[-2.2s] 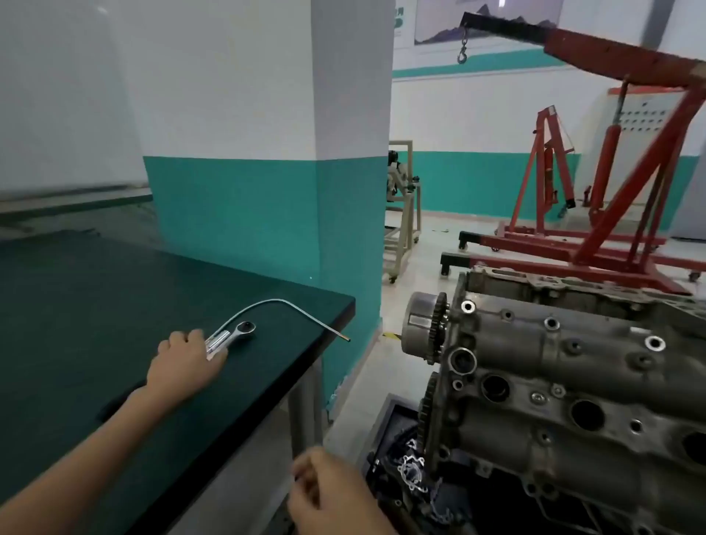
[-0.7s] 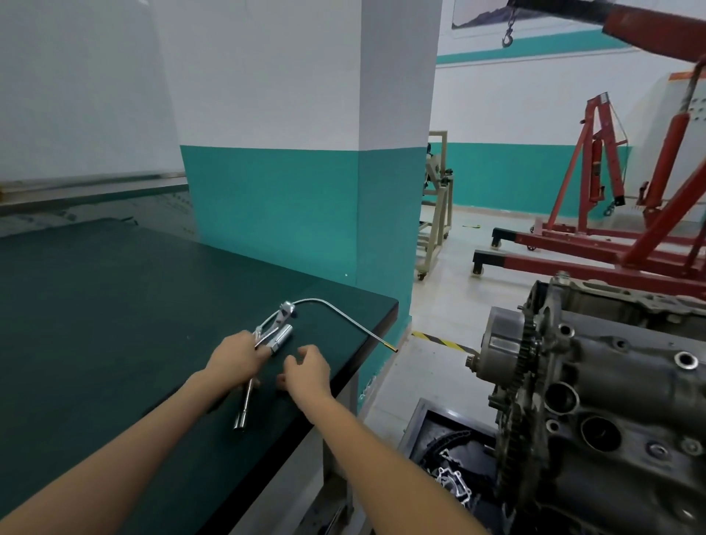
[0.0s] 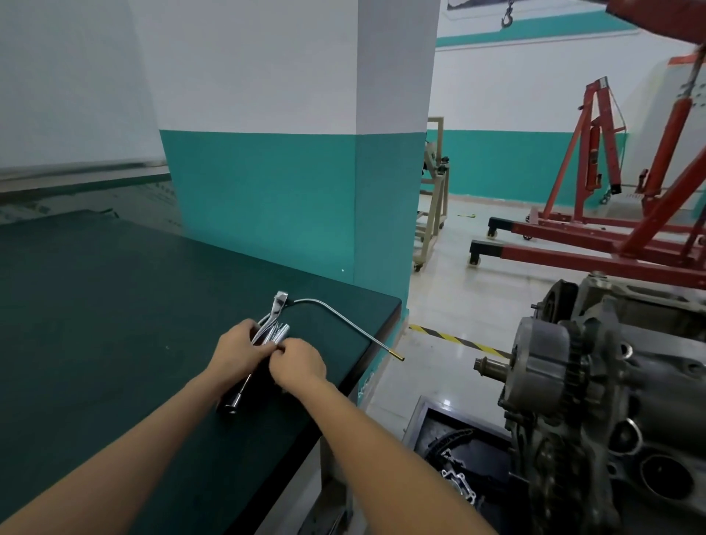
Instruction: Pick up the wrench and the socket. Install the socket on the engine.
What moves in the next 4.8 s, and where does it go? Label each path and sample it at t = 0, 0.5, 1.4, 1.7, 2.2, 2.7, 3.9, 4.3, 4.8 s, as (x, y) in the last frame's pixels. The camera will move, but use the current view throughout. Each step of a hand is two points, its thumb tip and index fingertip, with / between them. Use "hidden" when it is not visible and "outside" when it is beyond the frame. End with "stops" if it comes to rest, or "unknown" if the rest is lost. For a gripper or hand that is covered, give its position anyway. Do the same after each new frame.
ratchet wrench with black handle: (261, 330) (251, 336) outside outside outside outside outside outside outside
long chrome socket extension bar: (247, 375) (250, 387) outside outside outside outside outside outside outside
short chrome socket: (279, 333) (287, 333) hidden hidden outside outside outside outside outside
left hand: (274, 341)/(261, 340) (273, 348)/(264, 347) outside outside outside outside outside outside outside
right hand: (280, 350)/(276, 357) (276, 331)/(268, 354) unknown

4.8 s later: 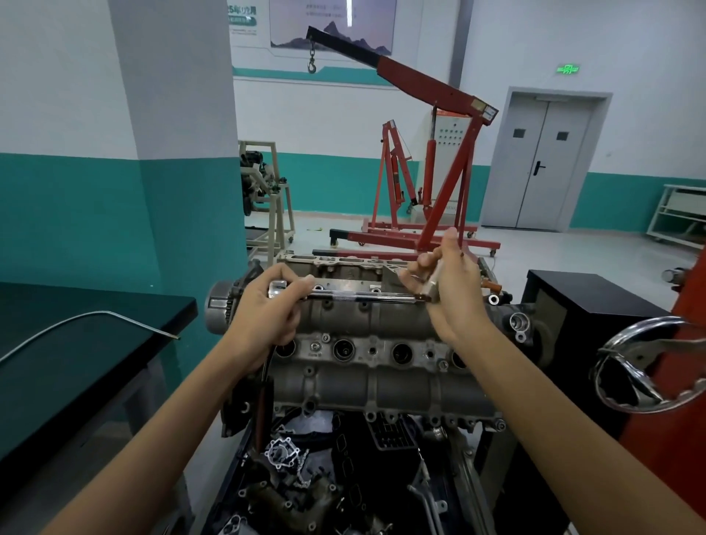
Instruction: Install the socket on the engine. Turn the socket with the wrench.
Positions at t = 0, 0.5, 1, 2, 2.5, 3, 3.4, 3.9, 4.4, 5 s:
ratchet wrench with black handle: (266, 364) (270, 371) (295, 312) (316, 342) (238, 341) (101, 492) (266, 345) (335, 376) (280, 452) (302, 436)
long chrome socket extension bar: (359, 296) (359, 291) (376, 297) (384, 316) (311, 327) hidden hidden hidden hidden hidden
short chrome socket: (434, 281) (440, 281) (483, 273) hidden hidden hidden hidden hidden hidden hidden
left hand: (313, 277)/(295, 293) (312, 273)/(292, 293) (340, 284)/(322, 298) (363, 311)/(337, 329) (288, 316)/(248, 336) (247, 331)/(223, 345) (279, 325)/(259, 335) (258, 354)/(281, 345) (283, 363)/(290, 349) (270, 369)/(281, 354)
right hand: (446, 229)/(430, 250) (456, 253)/(447, 255) (461, 260)/(464, 266) (433, 299)/(442, 287) (320, 312)/(322, 305) (262, 344)/(261, 339) (267, 341)/(252, 355) (301, 386)/(320, 384) (238, 428)/(249, 438) (243, 391)/(261, 406)

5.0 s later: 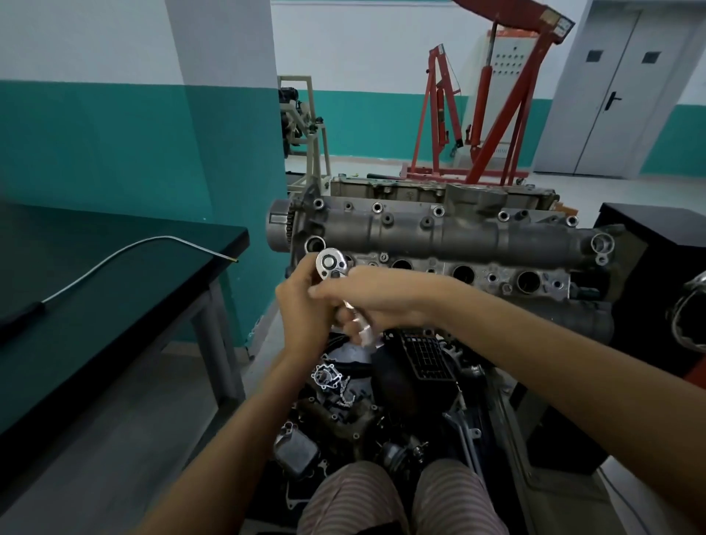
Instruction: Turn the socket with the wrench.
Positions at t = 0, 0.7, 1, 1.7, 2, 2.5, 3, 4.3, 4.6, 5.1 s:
ratchet wrench with black handle: (370, 336) (416, 237) (361, 336) (422, 266) (370, 332) (370, 332) (380, 326) (352, 333) (416, 271) (425, 257)
left hand: (333, 279)/(344, 265) (331, 276)/(343, 277) (332, 271)/(337, 288) (338, 269)/(350, 271) (348, 272)/(344, 281) (339, 268)/(338, 283) (328, 274)/(335, 287) (331, 274)/(339, 271) (333, 261)/(332, 270) (336, 266)/(336, 272)
right hand: (312, 293)/(330, 306) (307, 267)/(364, 264) (307, 247)/(323, 300) (307, 252)/(351, 276) (308, 245)/(319, 295) (304, 245)/(323, 289) (296, 246)/(327, 289) (303, 246)/(316, 292) (284, 229)/(341, 280) (292, 236)/(354, 272)

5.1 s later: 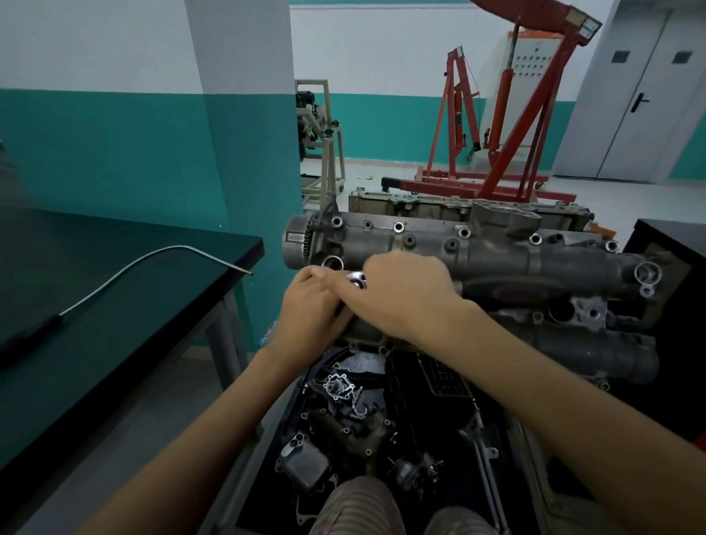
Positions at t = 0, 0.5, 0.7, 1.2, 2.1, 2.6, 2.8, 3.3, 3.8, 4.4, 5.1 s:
ratchet wrench with black handle: (452, 290) (423, 341) (449, 295) (449, 284) (341, 381) (383, 383) (409, 361) (386, 381) (346, 387) (417, 338) (420, 338)
left hand: (355, 291)/(355, 297) (356, 293)/(356, 294) (353, 286)/(344, 297) (353, 287)/(346, 297) (343, 288)/(352, 294) (348, 295)/(347, 304) (350, 298)/(346, 307) (351, 300)/(349, 302) (343, 287)/(347, 288) (344, 297)/(342, 307) (344, 297)/(341, 306)
right hand: (311, 265)/(374, 302) (318, 266)/(349, 314) (302, 264)/(359, 302) (317, 267)/(374, 298) (320, 288)/(322, 318) (335, 277)/(330, 324) (328, 284)/(354, 315) (334, 285)/(347, 322) (319, 298)/(328, 321) (341, 301)/(365, 305) (350, 302)/(371, 293)

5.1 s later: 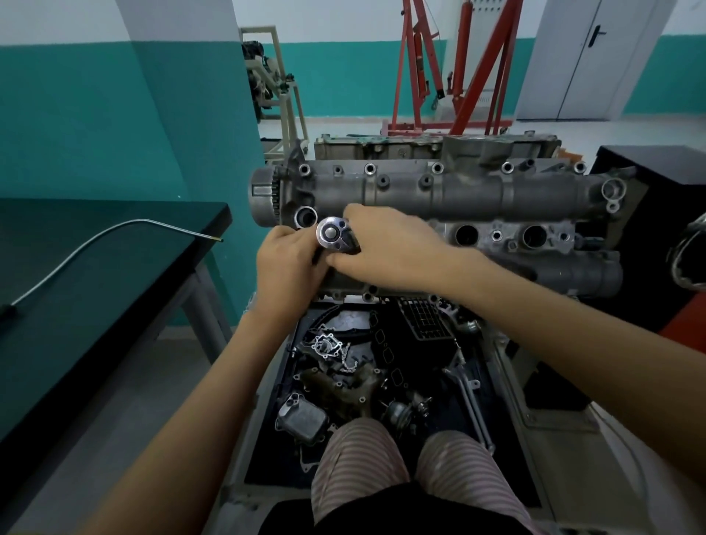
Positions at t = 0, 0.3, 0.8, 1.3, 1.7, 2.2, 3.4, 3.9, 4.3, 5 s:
ratchet wrench with black handle: (403, 276) (394, 291) (403, 278) (398, 285) (365, 316) (395, 292) (433, 233) (428, 255) (344, 324) (429, 237)
left hand: (322, 246)/(319, 256) (324, 248)/(325, 254) (328, 249)/(325, 253) (331, 251)/(330, 261) (327, 256)/(325, 266) (329, 251)/(327, 253) (339, 241)/(340, 259) (340, 242)/(338, 259) unknown
right hand: (328, 248)/(349, 236) (324, 254)/(343, 259) (332, 247)/(350, 245) (323, 248)/(347, 246) (304, 266)/(318, 276) (328, 261)/(348, 269) (353, 227)/(362, 228) (346, 236)/(369, 235) (301, 268)/(313, 280) (335, 249)/(359, 246)

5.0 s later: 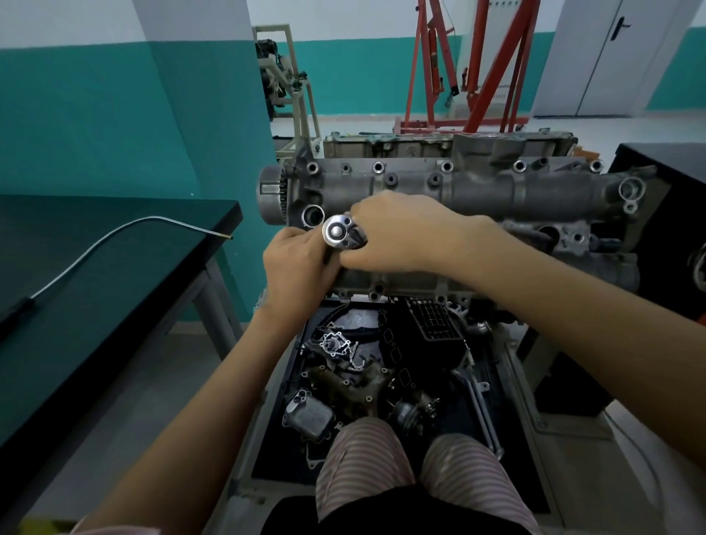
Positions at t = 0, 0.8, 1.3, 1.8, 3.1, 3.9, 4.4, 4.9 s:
ratchet wrench with black handle: (436, 237) (341, 329) (348, 327) (424, 258) (362, 320) (424, 264) (428, 264) (403, 288)
left hand: (335, 242)/(327, 254) (325, 245)/(320, 262) (326, 251)/(319, 264) (339, 242)/(349, 235) (338, 251)/(345, 245) (344, 241)/(340, 245) (345, 243)/(351, 237) (343, 241)/(358, 228)
right hand: (341, 247)/(365, 245) (304, 225)/(312, 275) (304, 233)/(315, 274) (303, 221)/(362, 251) (312, 222)/(317, 267) (310, 216)/(357, 254) (305, 223)/(345, 258) (309, 231)/(348, 253)

